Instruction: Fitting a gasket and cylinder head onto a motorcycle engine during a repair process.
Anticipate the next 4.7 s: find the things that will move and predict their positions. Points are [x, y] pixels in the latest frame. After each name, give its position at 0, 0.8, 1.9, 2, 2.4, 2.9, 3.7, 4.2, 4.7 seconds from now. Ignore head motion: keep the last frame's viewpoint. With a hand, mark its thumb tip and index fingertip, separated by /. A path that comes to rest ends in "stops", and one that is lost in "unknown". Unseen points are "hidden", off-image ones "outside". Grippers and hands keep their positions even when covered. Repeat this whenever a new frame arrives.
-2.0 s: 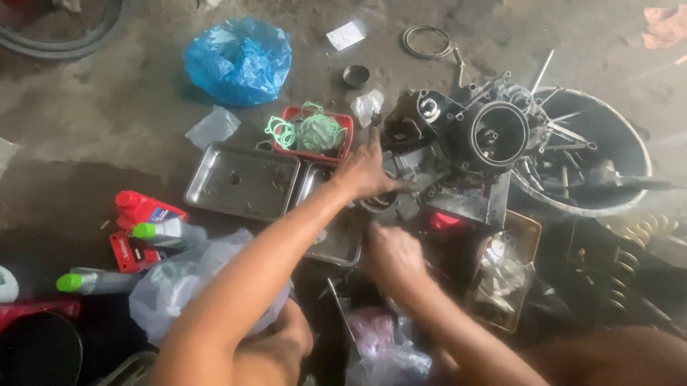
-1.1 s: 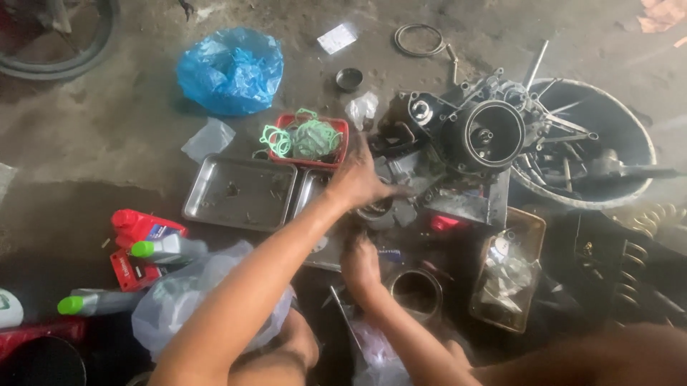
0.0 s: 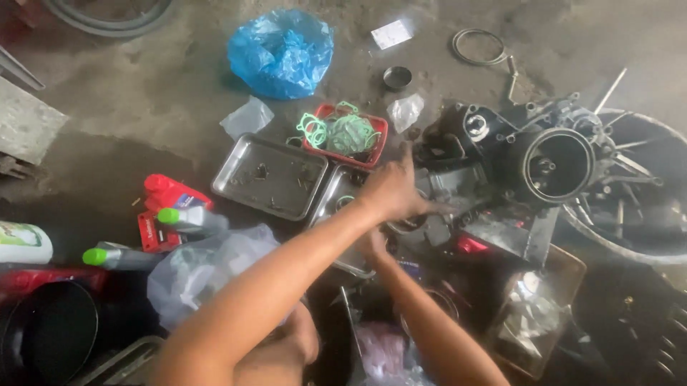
small metal wrench: hidden [392, 252] hidden hidden hidden [377, 240] [368, 233] [365, 249] [363, 265]
left hand: [461, 222]/[405, 150] [466, 234]/[410, 156] [459, 229]/[408, 153] [460, 227]/[409, 154] [455, 222]/[405, 146] [454, 215]/[408, 193] [449, 200]/[401, 179] [443, 186]/[403, 205] [467, 207]/[407, 181]
right hand: [348, 247]/[353, 240] [380, 265]/[383, 280] [377, 242]/[377, 259] [381, 251]/[378, 250] [371, 233]/[368, 242] [365, 239]/[365, 255] [362, 230]/[350, 248] [329, 198]/[326, 210] [354, 268]/[352, 272]

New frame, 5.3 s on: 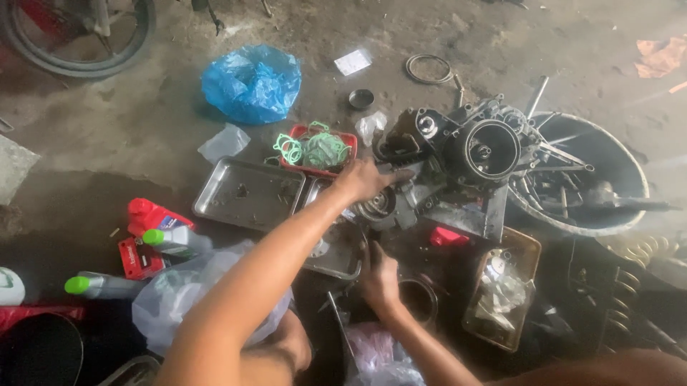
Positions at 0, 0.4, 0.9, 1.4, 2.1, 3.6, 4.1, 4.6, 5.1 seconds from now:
small metal wrench: [365, 247] [363, 239] [361, 238] [352, 244] [362, 239] hidden hidden [338, 223] [347, 222]
left hand: [420, 174]/[374, 165] [406, 177]/[371, 171] [408, 174]/[369, 169] [406, 177]/[371, 168] [409, 179]/[372, 169] [414, 170]/[373, 166] [408, 170]/[371, 165] [405, 174]/[379, 176] [402, 178]/[376, 175]
right hand: [365, 243]/[361, 251] [358, 240]/[357, 254] [355, 245]/[353, 246] [345, 249]/[348, 265] [355, 237]/[355, 257] [334, 218]/[330, 228] [327, 219]/[322, 226] [338, 221]/[329, 231] [339, 222]/[333, 236]

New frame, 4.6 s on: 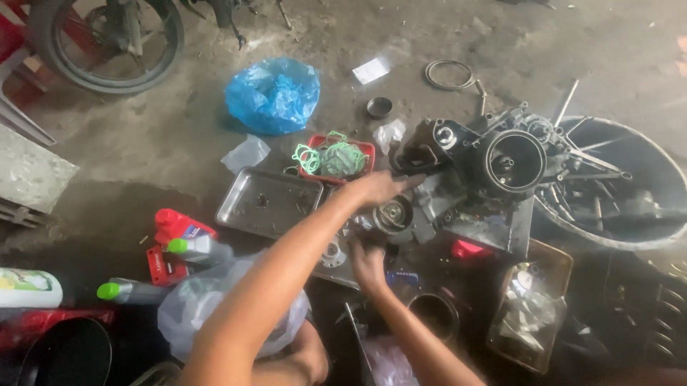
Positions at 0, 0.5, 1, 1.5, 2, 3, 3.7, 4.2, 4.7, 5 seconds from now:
small metal wrench: [355, 236] [364, 235] [358, 252] [353, 268] [360, 243] hidden hidden hidden hidden [366, 243]
left hand: [422, 189]/[396, 190] [419, 193]/[394, 188] [426, 182]/[391, 186] [421, 170]/[387, 198] [436, 183]/[399, 191] [429, 176]/[390, 181] [426, 170]/[392, 202] [421, 177]/[388, 194] [424, 186]/[389, 184] [422, 183]/[389, 181]
right hand: [355, 233]/[347, 244] [357, 235]/[350, 249] [360, 229]/[350, 237] [350, 264]/[351, 279] [357, 230]/[351, 239] [352, 218]/[358, 225] [356, 231]/[350, 241] [340, 229]/[335, 236] [349, 243]/[344, 247] [363, 243]/[359, 251]

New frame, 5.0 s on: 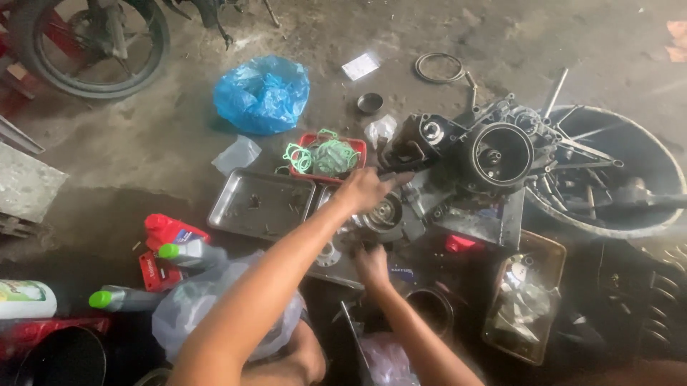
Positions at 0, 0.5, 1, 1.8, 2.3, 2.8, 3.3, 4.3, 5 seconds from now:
left hand: [410, 181]/[378, 179] [413, 181]/[376, 183] [403, 186]/[377, 185] [410, 182]/[377, 185] [410, 180]/[381, 186] [413, 191]/[391, 187] [406, 182]/[379, 183] stops
right hand: [356, 242]/[352, 251] [352, 234]/[348, 249] [354, 231]/[347, 241] [353, 230]/[346, 242] [352, 224]/[349, 242] [348, 230]/[344, 238] [363, 252]/[361, 270] [367, 260]/[366, 275] [366, 252]/[365, 274]

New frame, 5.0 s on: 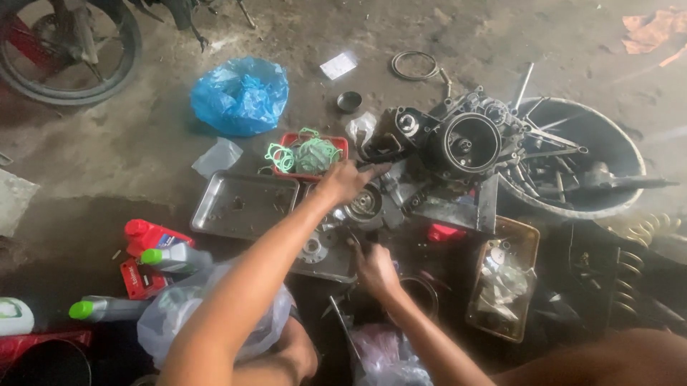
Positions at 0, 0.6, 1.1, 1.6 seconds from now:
small metal wrench: [353, 239] [356, 240] [385, 223] [378, 158]
left hand: [381, 177]/[358, 173] [382, 174]/[357, 174] [372, 171]/[360, 165] [381, 219]/[381, 199]
right hand: [349, 242]/[350, 264] [347, 239]/[348, 255] [383, 236]/[384, 242] [398, 187]/[401, 192]

